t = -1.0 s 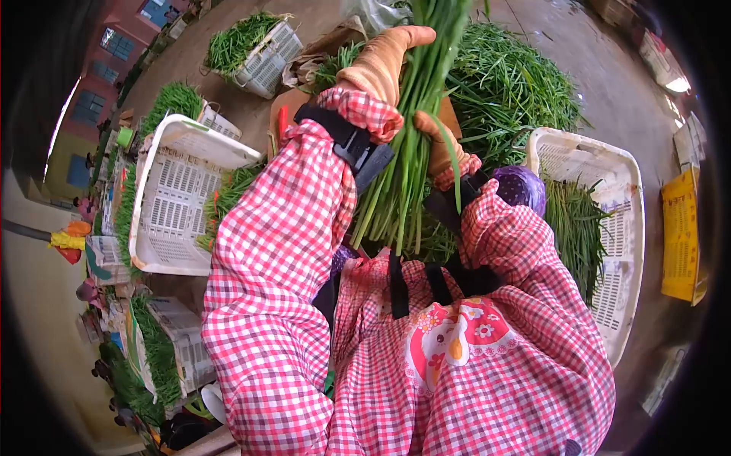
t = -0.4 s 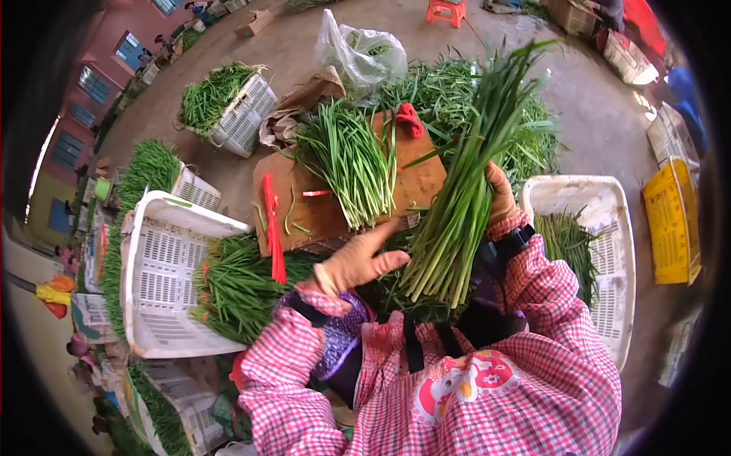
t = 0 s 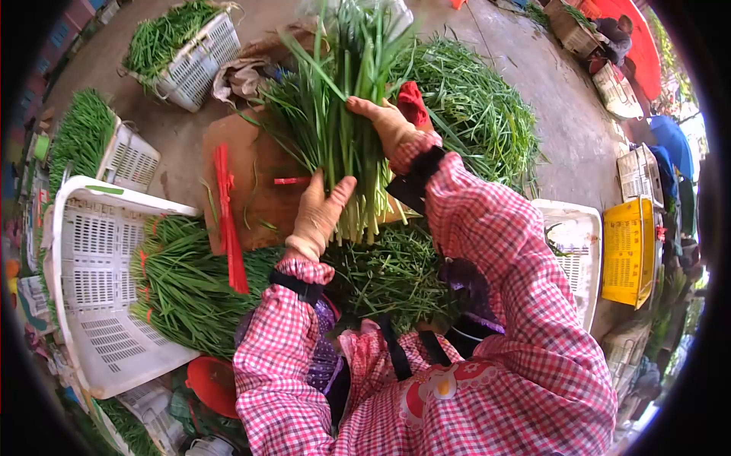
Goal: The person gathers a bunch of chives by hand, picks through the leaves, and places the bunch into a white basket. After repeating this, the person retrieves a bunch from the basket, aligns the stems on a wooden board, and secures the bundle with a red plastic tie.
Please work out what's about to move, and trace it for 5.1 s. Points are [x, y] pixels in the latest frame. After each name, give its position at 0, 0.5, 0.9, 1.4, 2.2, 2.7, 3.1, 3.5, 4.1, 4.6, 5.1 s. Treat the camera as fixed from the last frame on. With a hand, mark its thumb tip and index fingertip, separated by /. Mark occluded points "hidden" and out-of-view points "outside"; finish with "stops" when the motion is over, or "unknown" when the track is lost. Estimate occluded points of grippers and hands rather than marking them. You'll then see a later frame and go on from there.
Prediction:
bunch of green chives: [352, 125] [335, 135] [331, 136] [347, 140] [347, 140] [347, 140] [347, 124] [353, 123] [355, 118] [344, 145] [344, 145]
red plastic tie: [291, 180] [291, 180] [291, 180] [291, 180] [301, 178] [415, 162] [413, 157] [410, 156] [307, 164] [298, 169] [292, 180]
left hand: [352, 178]/[341, 163] [334, 183]/[317, 169] [343, 182]/[322, 171] [275, 202]/[277, 205] [289, 173]/[291, 177] [348, 133]/[352, 114] [393, 177]/[399, 169] [396, 175]/[398, 170] [396, 178]/[400, 170] [287, 190]/[285, 191] [290, 178]/[296, 184]
right hand: [352, 98]/[357, 103] [340, 107]/[369, 99] [344, 118]/[354, 106] [453, 106]/[449, 99] [431, 162]/[432, 165] [399, 181]/[396, 179] [419, 180]/[417, 176] [420, 158]/[426, 159] [405, 162]/[400, 153] [407, 170]/[405, 167] [412, 165]/[408, 168]

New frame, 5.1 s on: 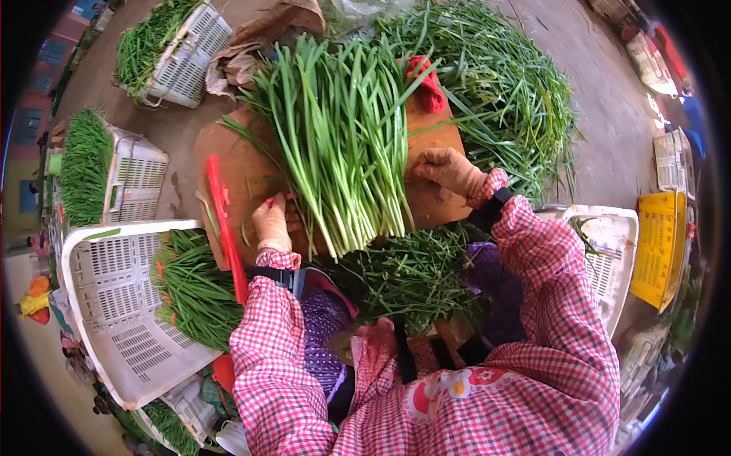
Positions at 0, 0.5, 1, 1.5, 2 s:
bunch of green chives: [340, 142] [340, 142] [313, 154] [322, 130] [319, 131]
red plastic tie: [278, 199] [275, 195] [270, 196] [269, 200] [258, 209]
left hand: [281, 191]/[288, 196] [285, 189]/[289, 191] [269, 192]/[276, 196] [272, 199]/[276, 202] [265, 204]/[279, 196]
right hand: [421, 170]/[416, 172] [385, 172]/[385, 175] [302, 213]/[303, 212] [301, 220]/[300, 215] [283, 203]/[291, 203]

